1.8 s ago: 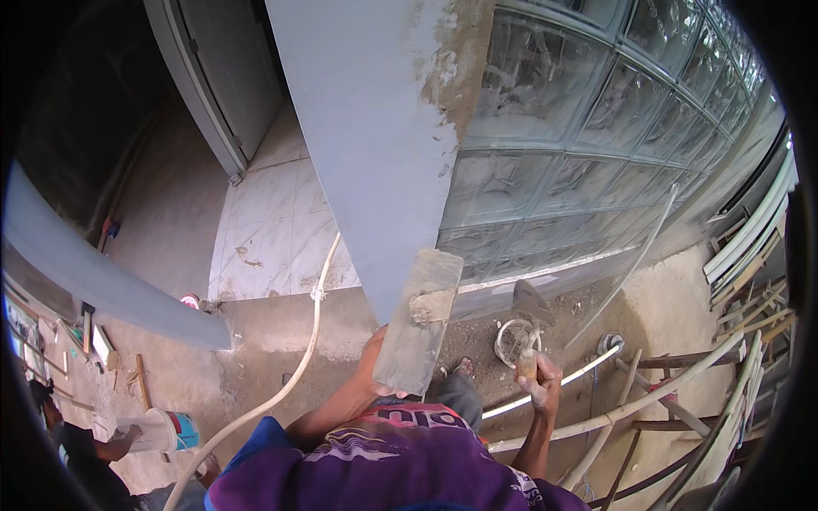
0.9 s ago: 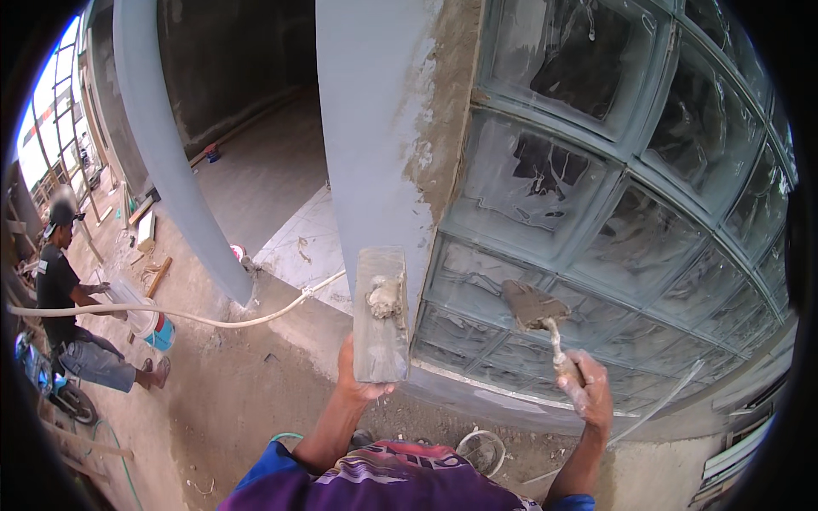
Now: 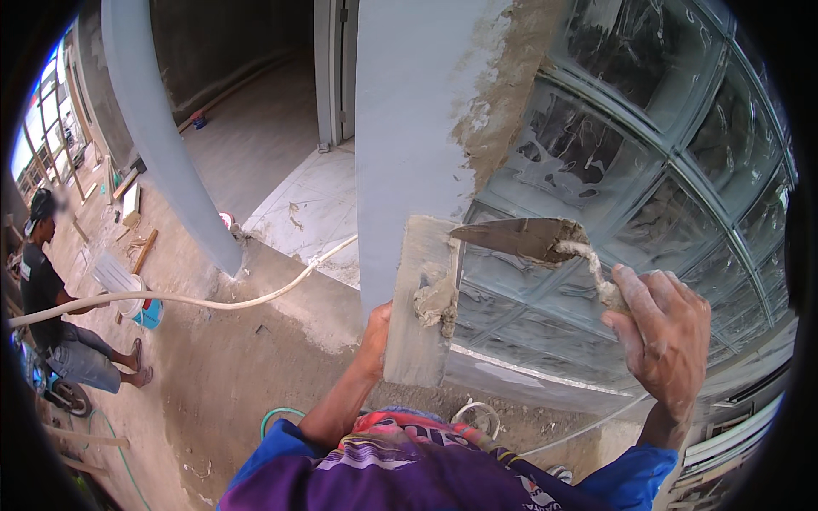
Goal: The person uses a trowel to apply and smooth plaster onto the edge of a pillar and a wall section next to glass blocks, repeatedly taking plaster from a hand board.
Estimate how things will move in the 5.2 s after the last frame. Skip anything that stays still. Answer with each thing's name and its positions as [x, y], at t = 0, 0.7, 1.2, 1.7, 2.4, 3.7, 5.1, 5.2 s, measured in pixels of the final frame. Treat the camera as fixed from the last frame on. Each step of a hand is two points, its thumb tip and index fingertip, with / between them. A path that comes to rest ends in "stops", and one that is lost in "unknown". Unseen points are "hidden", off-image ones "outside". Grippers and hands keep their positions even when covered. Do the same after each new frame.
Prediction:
pointed trowel with wooden handle: [562, 248] [608, 161] [623, 123] [604, 136] [614, 115] [518, 230] [509, 226] [509, 233]
rectangular plaster hand board: [423, 301] [418, 311] [417, 312] [419, 315] [413, 313] [360, 317] [371, 323] [370, 323]
left hand: [405, 308]/[425, 296] [402, 322]/[421, 313] [401, 319]/[421, 314] [403, 323]/[423, 316] [395, 322]/[415, 318] [345, 326]/[356, 325] [352, 332]/[367, 327] [355, 334]/[367, 333]
right hand: [609, 320]/[625, 268] [651, 236]/[665, 193] [666, 202]/[683, 162] [649, 209]/[666, 170] [659, 184]/[672, 152] [560, 264]/[535, 269] [512, 287]/[529, 278] [514, 290]/[531, 281]

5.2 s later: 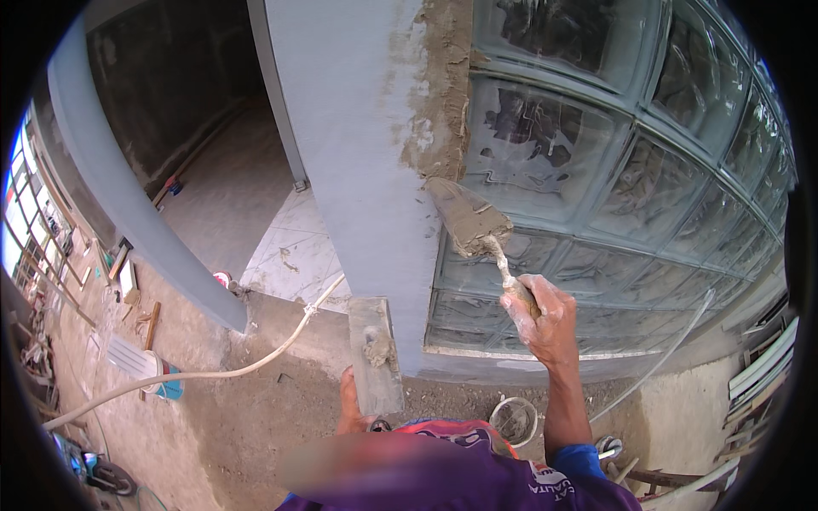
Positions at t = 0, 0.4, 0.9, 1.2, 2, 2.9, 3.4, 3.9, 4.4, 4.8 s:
pointed trowel with wooden handle: [488, 239] [494, 232] [485, 251] [490, 299] [528, 248] [531, 176] [525, 182] [505, 229] [481, 225] [497, 247]
rectangular plaster hand board: [376, 356] [384, 355] [384, 349] [381, 334] [399, 351] [400, 341] [404, 343] [395, 346] [382, 350] [384, 350]
left hand: [364, 370]/[376, 366] [363, 367]/[379, 360] [370, 366]/[387, 361] [366, 351]/[383, 339] [377, 355]/[393, 346] [381, 350]/[399, 340] [388, 351]/[405, 342] [379, 355]/[393, 347] [365, 360]/[380, 351] [364, 359]/[381, 349]
right hand: [507, 295]/[522, 282] [521, 289]/[536, 276] [523, 303]/[536, 287] [531, 347]/[536, 319] [574, 317]/[586, 272] [582, 239]/[587, 195] [577, 240]/[580, 205] [554, 248]/[520, 256] [522, 241]/[487, 249] [539, 267]/[506, 272]

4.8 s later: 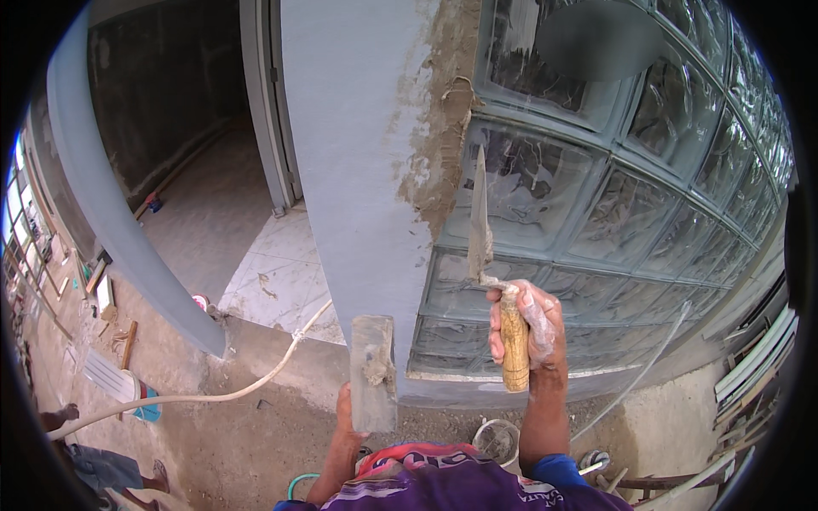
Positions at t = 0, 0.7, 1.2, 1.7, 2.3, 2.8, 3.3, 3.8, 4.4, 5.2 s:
pointed trowel with wooden handle: [486, 273] [504, 261] [489, 192] [493, 222] [499, 214] [490, 242] [549, 110] [505, 203] [515, 211] [530, 243]
rectangular plaster hand board: [373, 374] [374, 373] [377, 376] [372, 374] [371, 375] [375, 376] [383, 377] [382, 376] [373, 367] [403, 366]
left hand: [355, 383]/[371, 374] [357, 382]/[373, 375] [360, 386]/[373, 379] [354, 381]/[369, 373] [352, 383]/[367, 376] [362, 383]/[377, 377] [367, 388]/[381, 380] [368, 386]/[381, 380] [354, 382]/[371, 372] [388, 372]/[405, 359]
right hand: [525, 290]/[494, 295] [538, 284]/[523, 288] [521, 240]/[529, 237] [524, 271]/[533, 263] [527, 274]/[544, 256] [523, 301]/[537, 274] [593, 177]/[605, 153] [548, 259]/[562, 238] [566, 273]/[578, 239] [586, 293]/[591, 263]

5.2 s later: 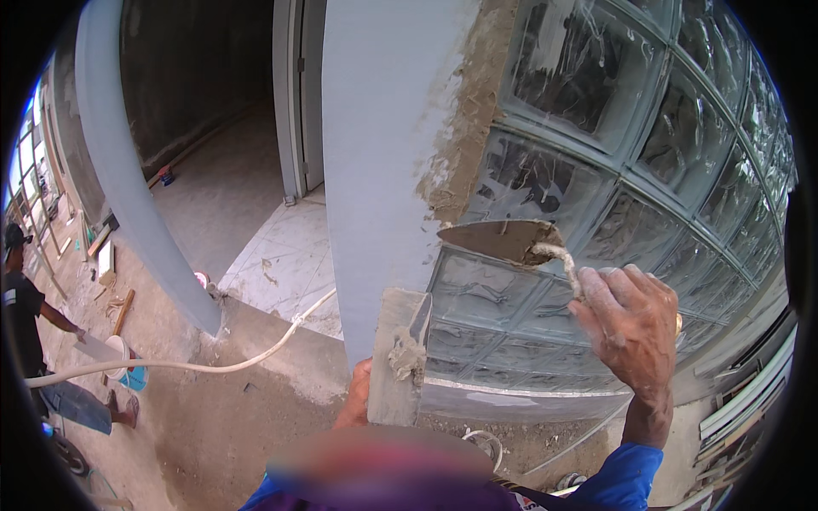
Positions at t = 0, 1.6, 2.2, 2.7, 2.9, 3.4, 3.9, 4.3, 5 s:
pointed trowel with wooden handle: [537, 248] [617, 32] outside [591, 55] [602, 4] [605, 105] [584, 114] [641, 106] [618, 4]
right hand: [585, 302]/[592, 273] [665, 85]/[667, 64] [657, 36]/[659, 28] [649, 105]/[652, 82] [657, 52]/[659, 34] [654, 118]/[637, 133] [629, 124]/[624, 162] [681, 132]/[678, 154] [681, 40]/[679, 23]

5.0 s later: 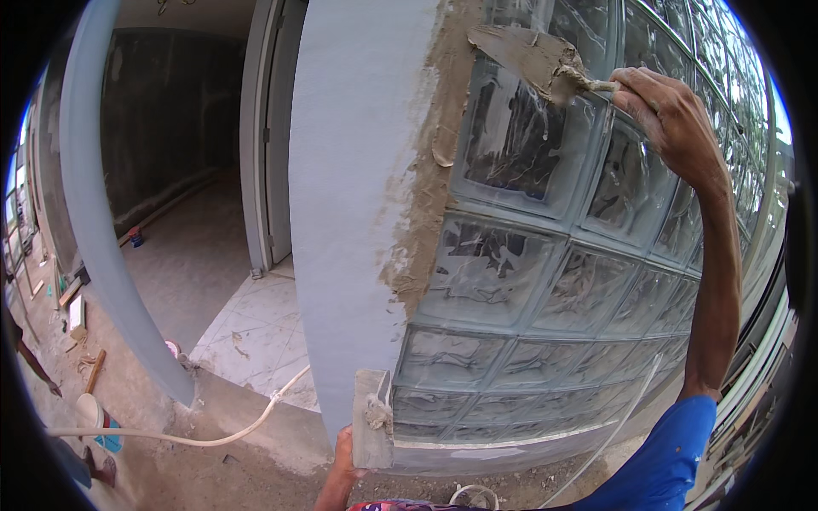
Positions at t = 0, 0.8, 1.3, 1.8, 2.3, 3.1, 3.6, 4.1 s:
pointed trowel with wooden handle: [560, 74] [554, 58] [559, 17] [545, 53] outside outside [543, 53] outside
right hand: [620, 97]/[618, 78] [618, 81]/[614, 58] [613, 37]/[611, 21] [606, 74]/[605, 55] [607, 9]/outside [613, 0]/outside [605, 71]/[604, 55] [621, 6]/outside

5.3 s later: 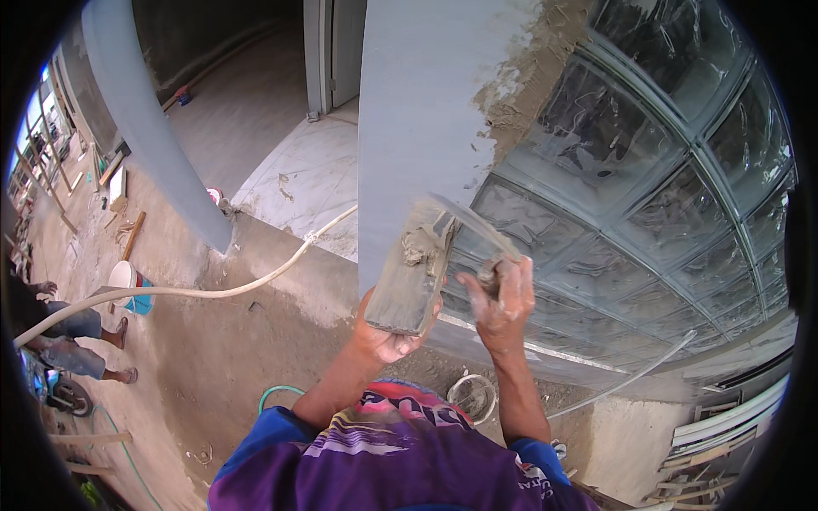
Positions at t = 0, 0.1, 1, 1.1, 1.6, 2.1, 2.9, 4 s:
pointed trowel with wooden handle: [488, 243] [441, 242] [545, 277] [541, 276] [539, 288] [539, 288] hidden hidden
rectangular plaster hand board: [412, 268] [410, 281] [414, 272] [417, 273] [419, 274] [423, 276] [431, 264] [403, 258]
left hand: [389, 271]/[438, 275] [395, 275]/[445, 283] [395, 311]/[409, 283] [396, 307]/[416, 281] [403, 294]/[416, 270] [401, 288]/[416, 265] [414, 274]/[429, 260] [388, 269]/[400, 257]
right hand: [467, 277]/[495, 263] [447, 275]/[466, 260] [557, 311]/[572, 295] [559, 311]/[574, 293] [561, 330]/[575, 304] [567, 323]/[577, 294] unknown

